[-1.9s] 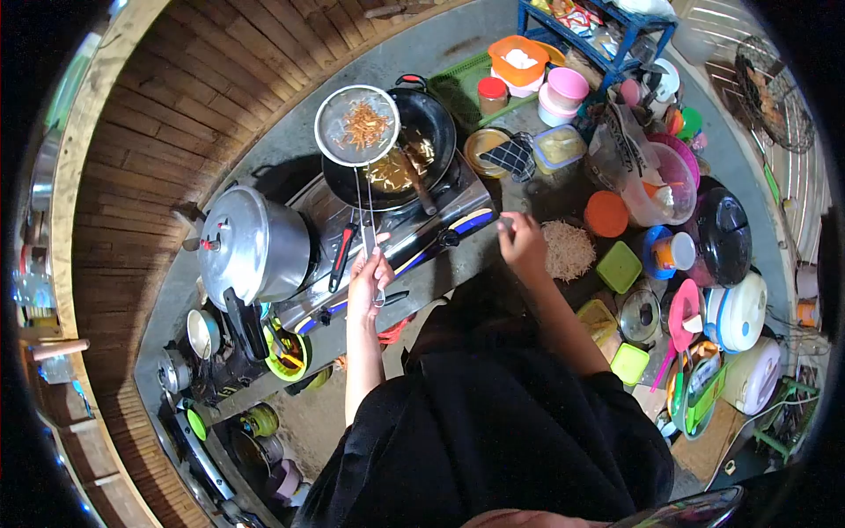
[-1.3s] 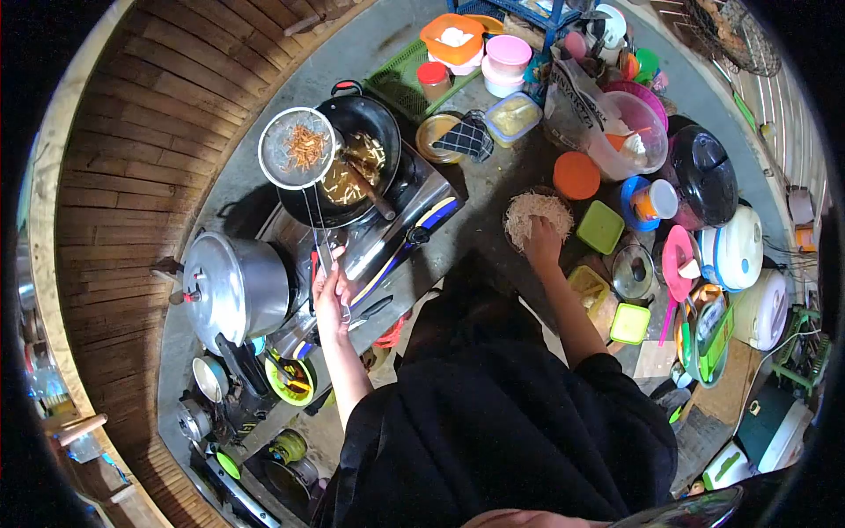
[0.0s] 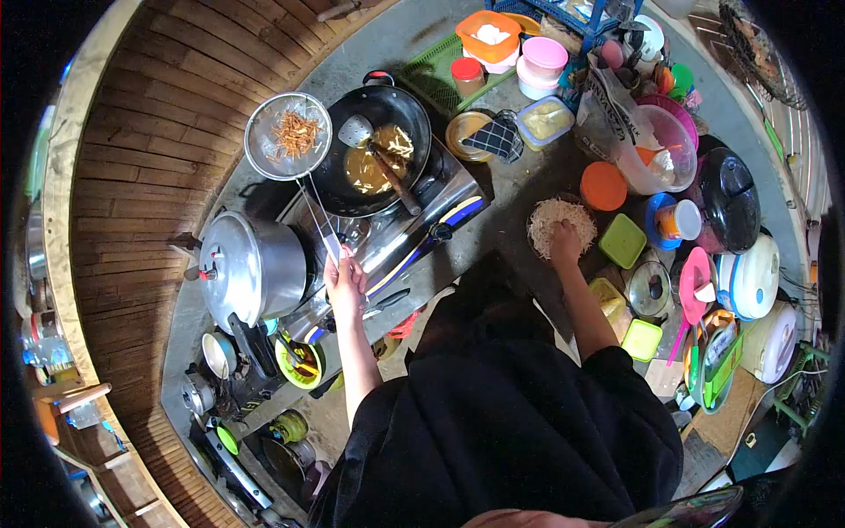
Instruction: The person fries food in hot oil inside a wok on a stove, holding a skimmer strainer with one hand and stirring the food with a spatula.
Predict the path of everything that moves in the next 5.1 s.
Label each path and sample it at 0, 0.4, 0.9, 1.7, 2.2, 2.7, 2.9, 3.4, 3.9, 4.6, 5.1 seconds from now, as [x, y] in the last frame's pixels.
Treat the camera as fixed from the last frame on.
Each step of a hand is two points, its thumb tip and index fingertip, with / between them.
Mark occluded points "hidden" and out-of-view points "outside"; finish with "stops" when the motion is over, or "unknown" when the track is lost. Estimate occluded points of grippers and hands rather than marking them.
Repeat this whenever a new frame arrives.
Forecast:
metal mesh skimmer strainer: [288, 137] [297, 139] [299, 141] [291, 148] [287, 149] [274, 154] [274, 155] [270, 161] [265, 159] [265, 160] [272, 159]
wooden-handled spatula: [383, 165] [383, 165] [383, 165] [383, 165] [383, 165] [383, 165] [383, 165] [379, 166] [358, 155] [373, 189] [360, 201]
handful of pale food strips: [560, 227] [564, 229] [566, 230] [583, 235] [462, 141] [373, 154] [369, 171] [369, 171] [369, 171] [364, 169] [355, 170]
left hand: [342, 247]/[349, 247] [347, 249]/[355, 249] [348, 253]/[357, 254] [343, 255]/[351, 258] [341, 255]/[350, 257] [336, 255]/[344, 258] [335, 255]/[345, 257] [327, 258]/[338, 260] [311, 260]/[320, 263] [302, 254]/[311, 255] [305, 253]/[313, 255]
right hand: [557, 232]/[555, 225] [559, 229]/[560, 224] [558, 228]/[560, 226] [592, 217]/[585, 222] [453, 120]/[450, 131] [348, 105]/[348, 125] [367, 104]/[366, 109] [406, 210]/[417, 192] [357, 175]/[350, 158] [372, 187]/[380, 174] [357, 207]/[360, 193]

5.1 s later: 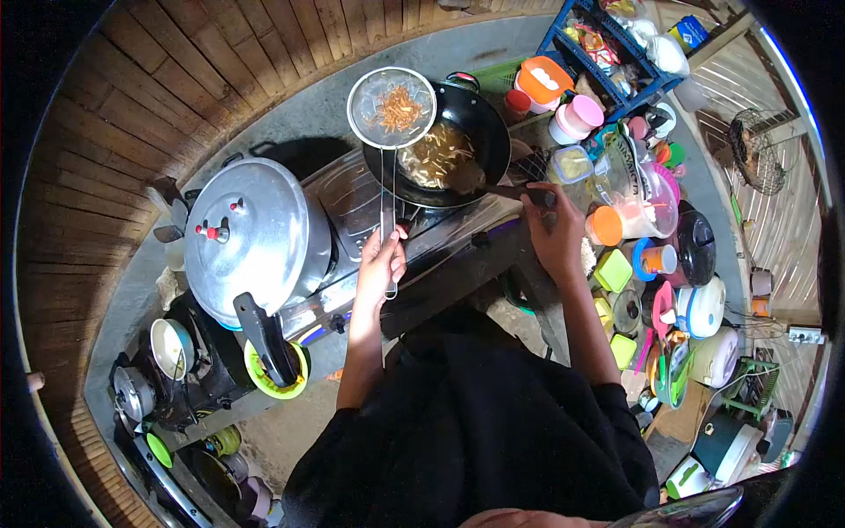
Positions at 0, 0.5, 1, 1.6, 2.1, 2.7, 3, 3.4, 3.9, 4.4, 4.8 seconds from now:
metal mesh skimmer strainer: [391, 110] [396, 106] [398, 110] [390, 114] [388, 110] [400, 113] [397, 118] [389, 123] [399, 127] [396, 112] [404, 106]
wooden-handled spatula: [499, 190] [482, 157] [496, 168] [493, 141] [496, 178] [494, 187] [487, 173] [501, 187] [491, 195] [489, 178] [510, 163]
left hand: [395, 229]/[403, 233] [397, 227]/[405, 233] [394, 236]/[402, 241] [386, 241]/[394, 246] [384, 238]/[393, 241] [393, 239]/[402, 243] [392, 246]/[400, 251] [390, 252]/[397, 256] [397, 257]/[404, 259] [401, 238]/[410, 241] [412, 237]/[421, 240]
right hand: [527, 195]/[534, 183] [499, 163]/[504, 147] [525, 152]/[530, 141] [511, 153]/[517, 138] [522, 167]/[530, 155] [531, 190]/[537, 181] [508, 184]/[511, 172] [536, 194]/[540, 186] [523, 206]/[527, 196] [525, 189]/[529, 176] [533, 171]/[537, 160]

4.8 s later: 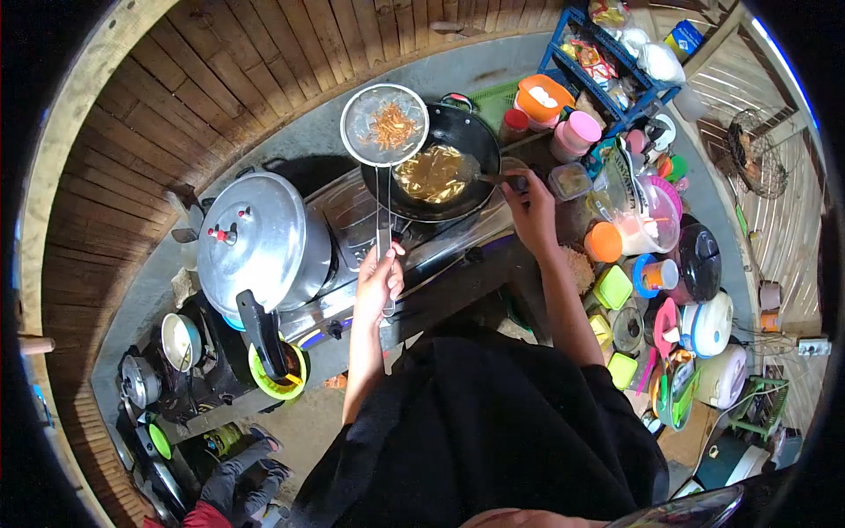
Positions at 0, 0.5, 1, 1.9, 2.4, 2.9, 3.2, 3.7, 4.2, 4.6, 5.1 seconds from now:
metal mesh skimmer strainer: [384, 127] [390, 121] [408, 128] [384, 154] [393, 167] [386, 164] [380, 163] [358, 148] [356, 144] stops
wooden-handled spatula: [488, 177] [487, 194] [490, 188] [503, 193] [493, 182] [497, 183] [468, 176] [467, 163] [487, 164] [457, 175] [484, 152]
handful of pale food strips: [430, 176] [439, 168] [462, 168] [443, 176] [442, 184] [447, 179] [438, 190] [414, 183] [411, 179] [400, 176] [416, 176]
left hand: [391, 245]/[400, 248] [404, 243]/[413, 247] [423, 249]/[429, 253] [417, 266]/[425, 270] [422, 269]/[430, 274] [414, 273]/[423, 277] [406, 271]/[415, 275] [378, 260]/[386, 265] [368, 257]/[376, 262] stops
right hand: [507, 182]/[511, 172] [517, 212]/[516, 197] [522, 208]/[519, 194] [536, 206]/[531, 194] [521, 184]/[523, 177] [520, 171]/[524, 164] [498, 176]/[499, 167] [504, 157]/[507, 145] [521, 136]/[523, 133] [493, 167]/[491, 161] [515, 165]/[517, 152]

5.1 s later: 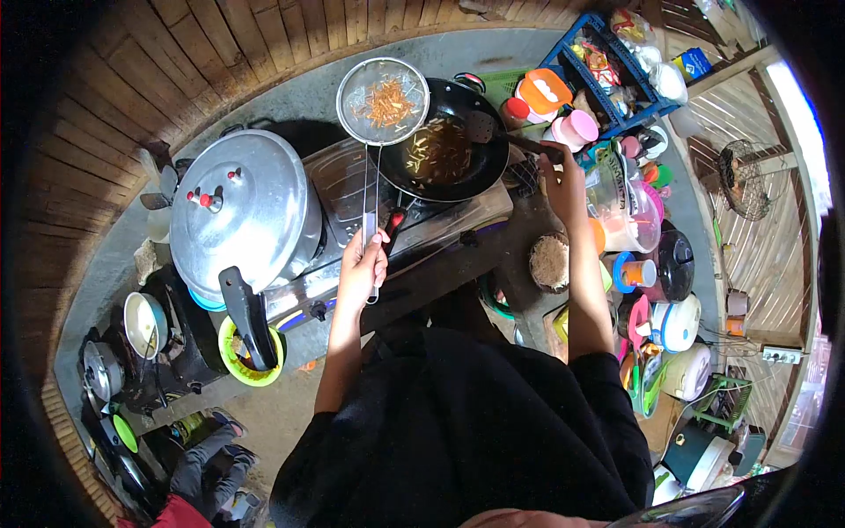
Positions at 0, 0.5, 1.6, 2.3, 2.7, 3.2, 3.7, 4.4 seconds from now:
wooden-handled spatula: [512, 139] [481, 134] [490, 137] [500, 132] [535, 131] [535, 142] [529, 150] [491, 144]
handful of pale food strips: [437, 152] [438, 158] [452, 136] [478, 152] [481, 151] [483, 158] [457, 157] [443, 153]
left hand: [378, 231]/[385, 237] [380, 238]/[388, 243] [405, 247]/[413, 249] [422, 252]/[428, 255] [422, 259]/[428, 261] [408, 264]/[417, 266] [391, 257]/[401, 261] [376, 236]/[384, 243]
right hand: [543, 156]/[545, 144] [539, 140]/[535, 130] [521, 155]/[518, 141] [537, 143]/[532, 131] [562, 154]/[559, 138] [560, 163]/[560, 148] [558, 127]/[559, 125] [528, 185]/[529, 166]

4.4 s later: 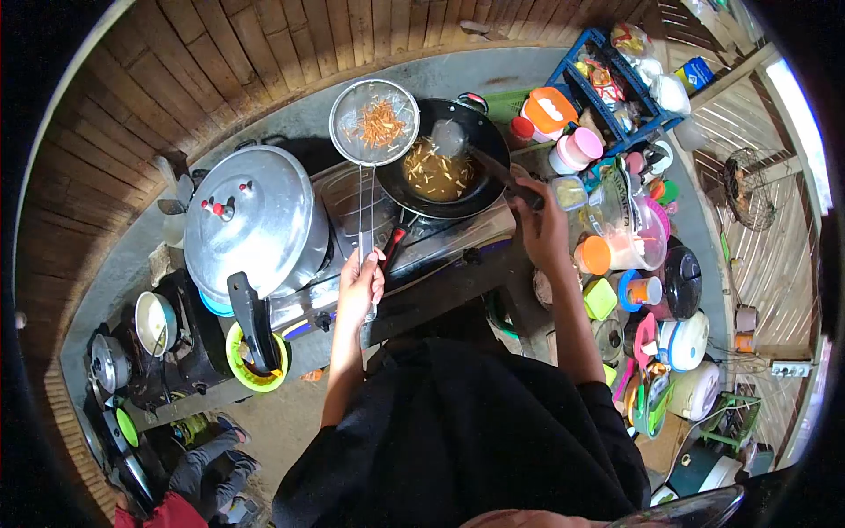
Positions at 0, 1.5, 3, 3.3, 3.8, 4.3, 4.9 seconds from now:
metal mesh skimmer strainer: [374, 123] [415, 123] [414, 138] [401, 143] [392, 139] [399, 136] [388, 130]
wooden-handled spatula: [483, 161] [533, 178] [501, 204] [500, 190] [520, 190] [480, 212] [496, 172]
handful of pale food strips: [437, 170] [478, 169] [470, 179] [480, 184] [457, 173] [442, 180] [440, 176]
left hand: [374, 249]/[382, 255] [420, 253]/[426, 257] [425, 270]/[431, 274] [415, 274]/[421, 278] [395, 272]/[403, 276] [386, 268]/[393, 272] [376, 261]/[383, 267]
right hand: [519, 200]/[520, 182] [561, 190]/[560, 179] [534, 216]/[533, 206] [524, 231]/[525, 209] [539, 218]/[542, 204] [519, 222]/[516, 216] [517, 209]/[525, 192]

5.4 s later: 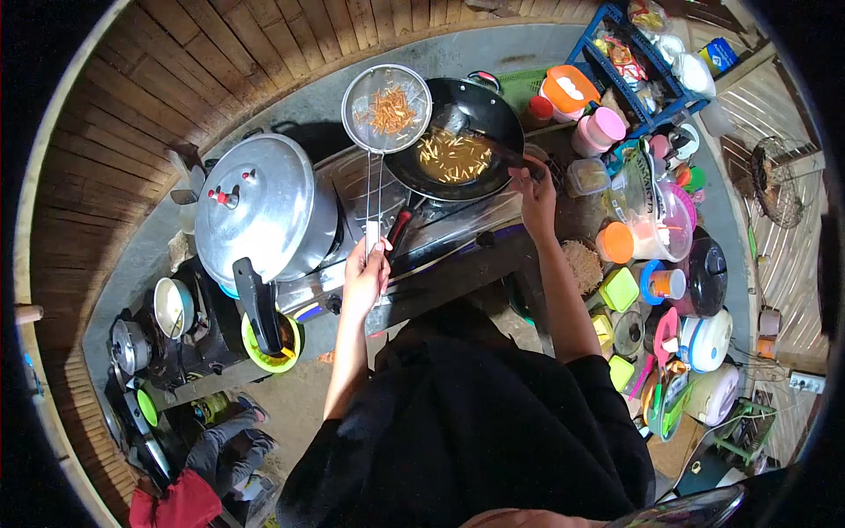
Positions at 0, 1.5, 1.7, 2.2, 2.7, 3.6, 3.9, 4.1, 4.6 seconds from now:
metal mesh skimmer strainer: [387, 110] [394, 116] [394, 117] [394, 122] [388, 129] [402, 122] [406, 125] stops
wooden-handled spatula: [488, 141] [504, 172] [499, 167] [525, 131] [513, 149] [515, 160] [541, 146] [546, 162] [514, 180]
handful of pale food strips: [453, 156] [454, 153] [464, 154] [481, 153] [469, 164] [468, 171] [478, 160] [479, 161] [464, 161]
left hand: [381, 240]/[389, 246] [414, 253]/[422, 255] unknown
right hand: [526, 166]/[524, 155] [541, 172]/[535, 167] [536, 177]/[533, 164] [547, 159]/[549, 143] [558, 168]/[556, 154] [554, 189]/[554, 172] [566, 178]/[569, 159] [572, 187]/[575, 170] [551, 188]/[548, 177]

